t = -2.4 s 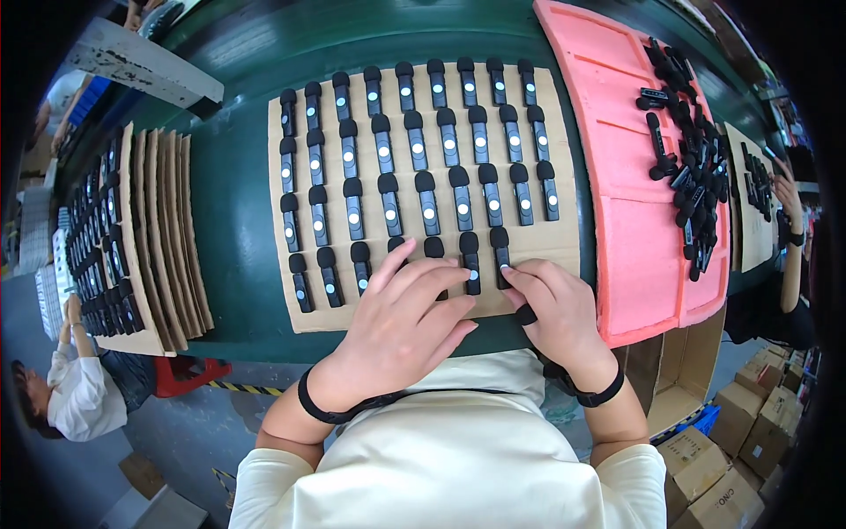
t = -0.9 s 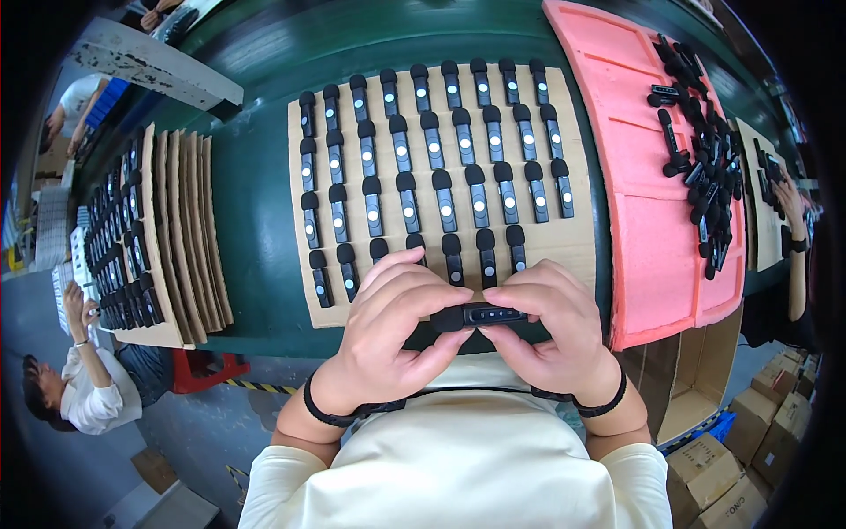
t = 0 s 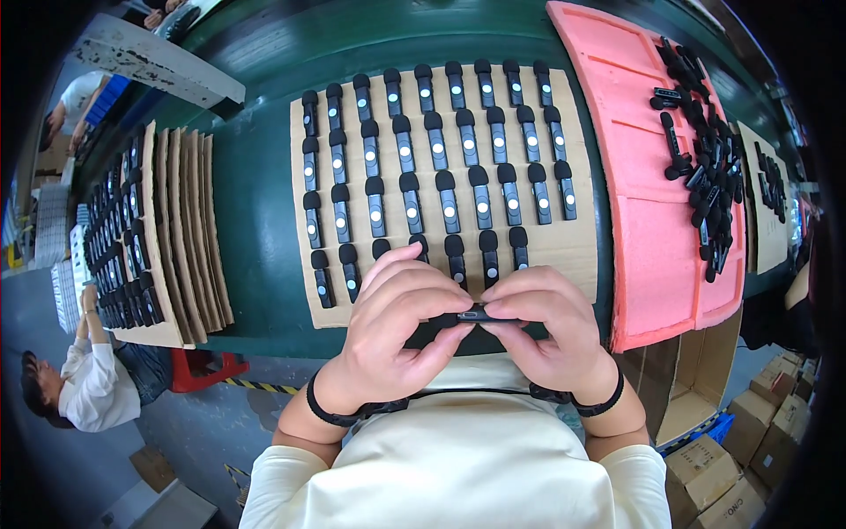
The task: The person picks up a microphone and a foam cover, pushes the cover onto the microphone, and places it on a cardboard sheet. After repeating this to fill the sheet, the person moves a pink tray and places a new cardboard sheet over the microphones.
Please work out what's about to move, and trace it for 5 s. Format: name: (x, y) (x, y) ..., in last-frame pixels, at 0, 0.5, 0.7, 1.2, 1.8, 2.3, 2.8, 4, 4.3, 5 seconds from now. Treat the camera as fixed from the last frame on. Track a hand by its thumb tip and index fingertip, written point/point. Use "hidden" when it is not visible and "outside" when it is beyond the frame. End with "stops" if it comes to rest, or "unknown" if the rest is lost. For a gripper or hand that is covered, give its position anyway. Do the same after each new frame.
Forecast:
black microphone with foam cover: (478, 316) (518, 304) (555, 268) (547, 257) stops
black microphone with foam cover: (670, 134) (670, 134) (670, 134) (670, 134) (674, 134) (661, 121) (494, 315) (498, 336) (503, 327) (508, 330)
left hand: (460, 324)/(461, 302) (459, 321)/(461, 299) (440, 313)/(440, 295) (418, 305)/(418, 292) (402, 304)/(400, 294) (409, 308)/(406, 297) (463, 333)/(467, 294) (469, 332)/(471, 309) (475, 330)/(477, 303) (494, 341)/(499, 307)
right hand: (487, 326)/(492, 308) (522, 313)/(528, 294) (559, 293)/(567, 280) (555, 296)/(557, 288) (669, 168)/(679, 147) (660, 149)/(661, 140) (496, 329)/(493, 298) (497, 337)/(495, 322) (513, 333)/(507, 316) (515, 342)/(529, 315)

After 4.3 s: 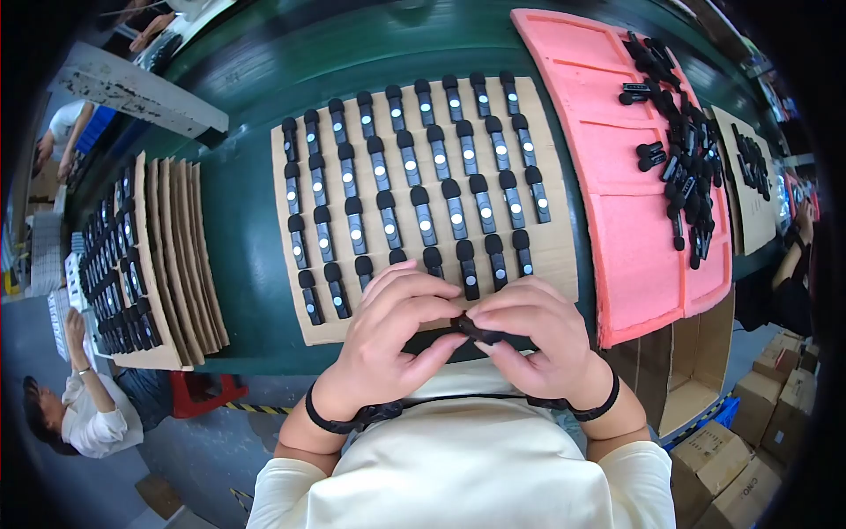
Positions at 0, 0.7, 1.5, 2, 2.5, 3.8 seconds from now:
black microphone with foam cover: (478, 331) (481, 333) (480, 338) (470, 331) (559, 263) (548, 270)
left hand: (457, 337)/(455, 311) (473, 345)/(474, 312) (468, 342)/(471, 318) (464, 336)/(465, 305) (408, 315)/(403, 293) (311, 306)/(302, 296)
right hand: (493, 337)/(483, 321) (494, 345)/(503, 317) (475, 359)/(493, 322) (472, 344)/(476, 316) (565, 290)/(567, 276) unknown

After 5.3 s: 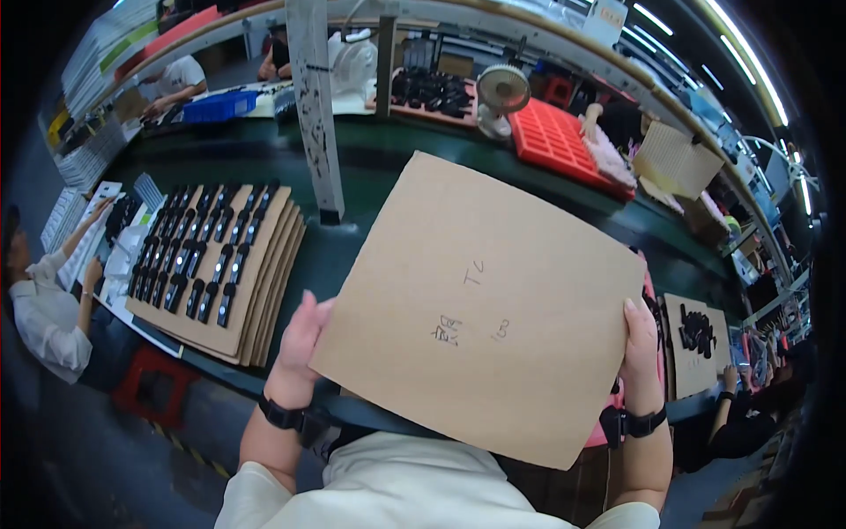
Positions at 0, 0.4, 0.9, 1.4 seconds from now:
cardboard sheet with handwriting: (478, 307) (462, 306) (449, 330) (453, 331)
left hand: (341, 311)/(361, 292) (367, 322)/(368, 302) (357, 341)/(352, 335) (352, 360)/(343, 332)
right hand: (636, 298)/(616, 282) (580, 321)/(574, 298) (551, 342)/(553, 313) (550, 345)/(556, 317)

